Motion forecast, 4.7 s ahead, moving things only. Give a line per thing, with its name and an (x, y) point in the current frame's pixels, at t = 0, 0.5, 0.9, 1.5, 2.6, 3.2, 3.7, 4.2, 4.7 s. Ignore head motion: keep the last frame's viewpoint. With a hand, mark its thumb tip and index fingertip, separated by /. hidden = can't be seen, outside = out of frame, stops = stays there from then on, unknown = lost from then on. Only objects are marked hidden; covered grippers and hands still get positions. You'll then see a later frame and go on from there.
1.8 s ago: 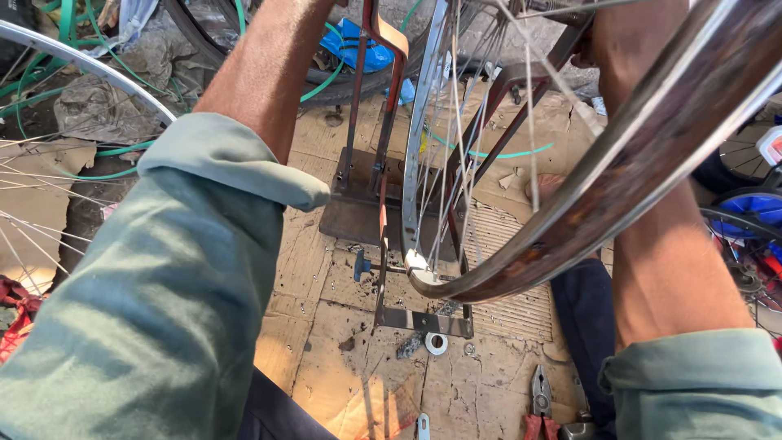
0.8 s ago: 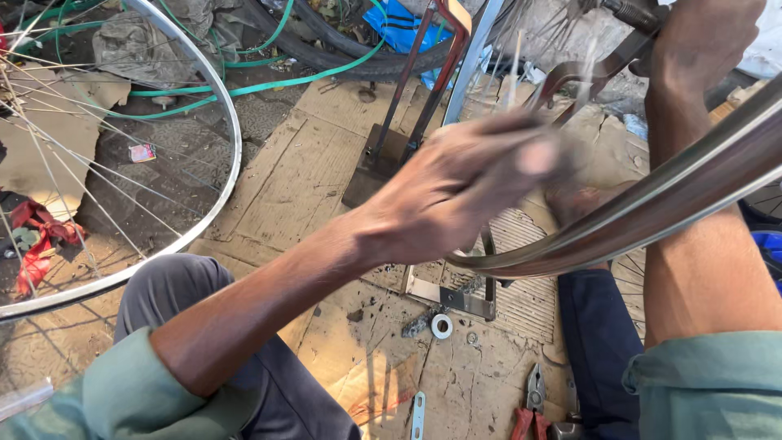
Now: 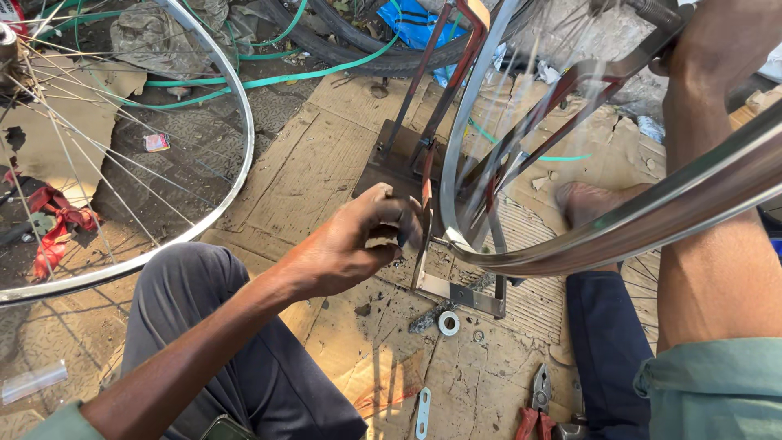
rusty spoked bicycle wheel: (586, 122) (586, 122) (590, 137) (590, 138) (593, 127) (575, 141) (584, 129) (617, 100) (591, 115)
round silver spoke wrench: (448, 323) (448, 323) (448, 323) (448, 323) (445, 322) (443, 322) (442, 321) (477, 319) (549, 246)
left hand: (402, 247)/(406, 224) (422, 191)/(407, 195) (595, 209)/(586, 133) (729, 219)/(666, 108) (667, 220)/(605, 223) (630, 179)/(648, 117) (695, 222)/(618, 166) (664, 218)/(676, 176) (491, 252)/(485, 198)
right hand: outside outside (695, 21)/outside (541, 248)/(553, 223) (440, 342)/(450, 309) (439, 337)/(446, 311) (438, 336)/(447, 310) (458, 324)/(470, 306) (538, 268)/(583, 224)

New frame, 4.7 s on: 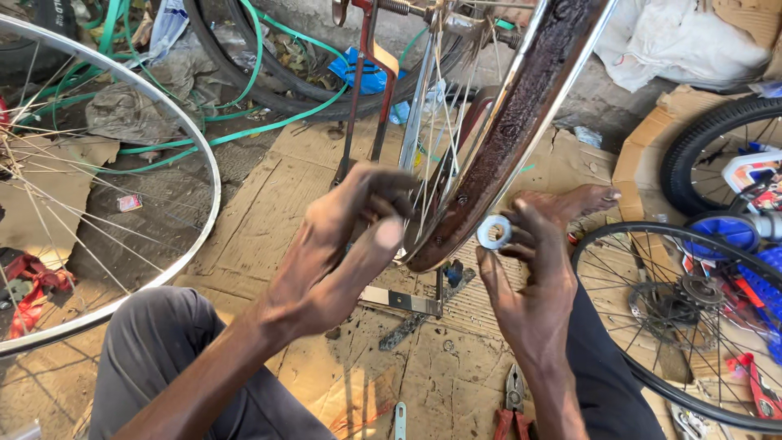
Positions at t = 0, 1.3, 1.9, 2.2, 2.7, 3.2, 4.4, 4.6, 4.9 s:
rusty spoked bicycle wheel: (495, 110) (523, 89) (528, 72) (531, 64) (531, 68) (533, 69) (542, 48) (555, 30) (532, 60)
round silver spoke wrench: (494, 231) hidden hidden hidden outside outside hidden hidden (555, 41)
left hand: (404, 225)/(410, 187) (443, 254)/(423, 191) (467, 219)/(478, 134) (476, 218)/(488, 135) (478, 207)/(485, 127) (480, 216)/(490, 138) (507, 214)/(506, 109) (503, 218)/(475, 86) (500, 206)/(505, 103)
right hand: (485, 252)/(516, 207) (480, 192)/(493, 144) outside (567, 8)/outside outside outside/(624, 19) (580, 26)/(631, 41) (560, 95)/(629, 44) (554, 55)/(543, 22)

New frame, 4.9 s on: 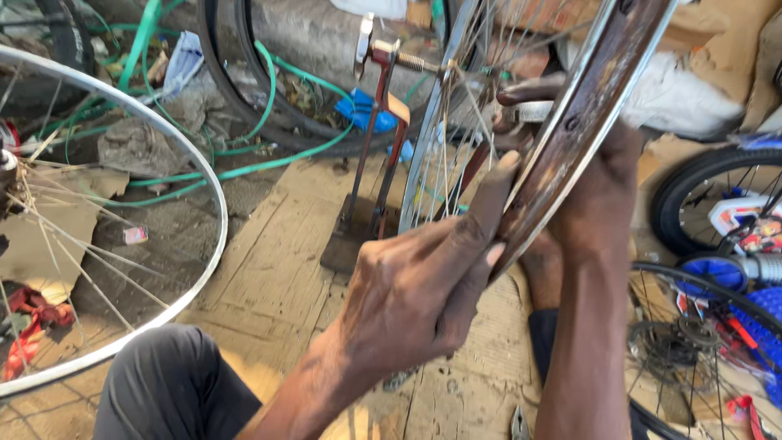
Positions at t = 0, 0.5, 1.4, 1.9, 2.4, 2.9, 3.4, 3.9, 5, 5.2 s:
rusty spoked bicycle wheel: (513, 128) (505, 131) (505, 138) (504, 134) (509, 132) (514, 141) (508, 132) (500, 149) stops
round silver spoke wrench: (533, 111) (534, 125) (564, 97) (532, 132) (536, 126) (541, 119) (546, 112) (542, 104) hidden hidden
left hand: (491, 255)/(490, 167) (475, 258)/(483, 183) (483, 259)/(501, 182) (486, 256)/(494, 169) (493, 253)/(489, 168) (483, 275)/(467, 177) (483, 255)/(498, 179) (481, 248)/(503, 187) (472, 262)/(479, 186) (475, 262)/(487, 180)
right hand: (534, 116)/(523, 87) (540, 107)/(576, 90) (522, 76)/(605, 124) (584, 88)/(601, 82) (545, 150)/(592, 85) (545, 196)/(585, 162) (555, 95)/(557, 64) (535, 112)/(604, 58) (535, 149)/(569, 123) (542, 204)/(552, 173)

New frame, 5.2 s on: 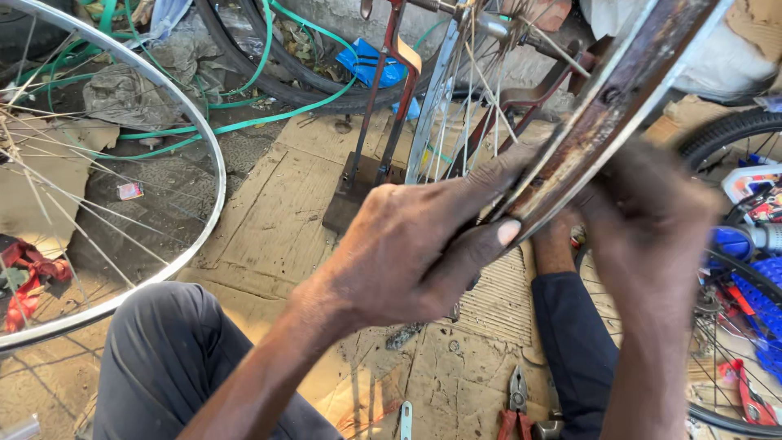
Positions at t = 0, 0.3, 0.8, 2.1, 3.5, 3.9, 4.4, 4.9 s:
rusty spoked bicycle wheel: (538, 104) (537, 115) (475, 145) (448, 156) (448, 148) (449, 148) stops
round silver spoke wrench: hidden (469, 314) (440, 324) stops
left hand: (502, 233)/(521, 141) (485, 251)/(509, 169) (545, 139)/(577, 68) (516, 210)/(480, 171) (515, 204)/(501, 173) (517, 203)/(503, 179) (533, 205)/(492, 198) (529, 204)/(499, 190)
right hand: (569, 173)/(583, 139) (463, 330)/(476, 285) (424, 337)/(443, 298) stops

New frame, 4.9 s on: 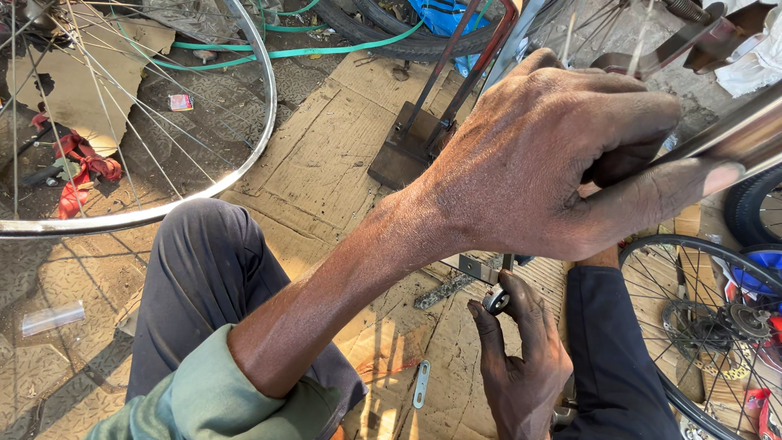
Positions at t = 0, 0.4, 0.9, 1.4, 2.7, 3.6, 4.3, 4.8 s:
rusty spoked bicycle wheel: (611, 110) (611, 108) (638, 101) (657, 90) (663, 88) outside outside outside
round silver spoke wrench: (496, 299) (497, 299) (498, 302) (495, 301) (612, 218) hidden outside hidden
left hand: (714, 190)/(641, 171) (661, 200)/(592, 202) (744, 140)/(620, 146) (739, 160)/(732, 117) (523, 250)/(521, 229) (693, 205)/(742, 101) (679, 216)/(635, 213) (675, 214)/(635, 210)
right hand: (475, 309)/(507, 273) (475, 308)/(508, 274) (478, 308)/(511, 276) (474, 314)/(507, 279) (584, 233)/(638, 192) outside outside outside

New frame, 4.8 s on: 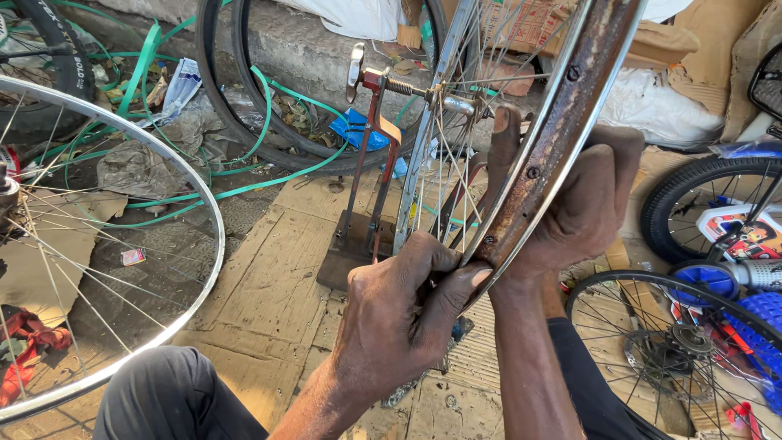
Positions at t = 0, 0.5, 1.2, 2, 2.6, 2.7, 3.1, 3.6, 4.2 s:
round silver spoke wrench: hidden hidden hidden (505, 163) (518, 139) (525, 134) (515, 142) (502, 158) (513, 163)
left hand: (477, 274)/(454, 276) (477, 275)/(450, 276) (477, 290)/(451, 235) (463, 289)/(462, 218) (458, 291)/(477, 236) (457, 289)/(470, 221) (470, 284)/(471, 206) (469, 293)/(446, 199) (470, 289)/(476, 214)
right hand: (500, 125)/(544, 175) (511, 171)/(533, 137) (509, 223)/(539, 185) (480, 164)/(531, 152) (514, 160)/(559, 162) (523, 161)/(557, 168) (538, 165)/(559, 169) (501, 190)/(519, 159) (493, 160)/(522, 129)

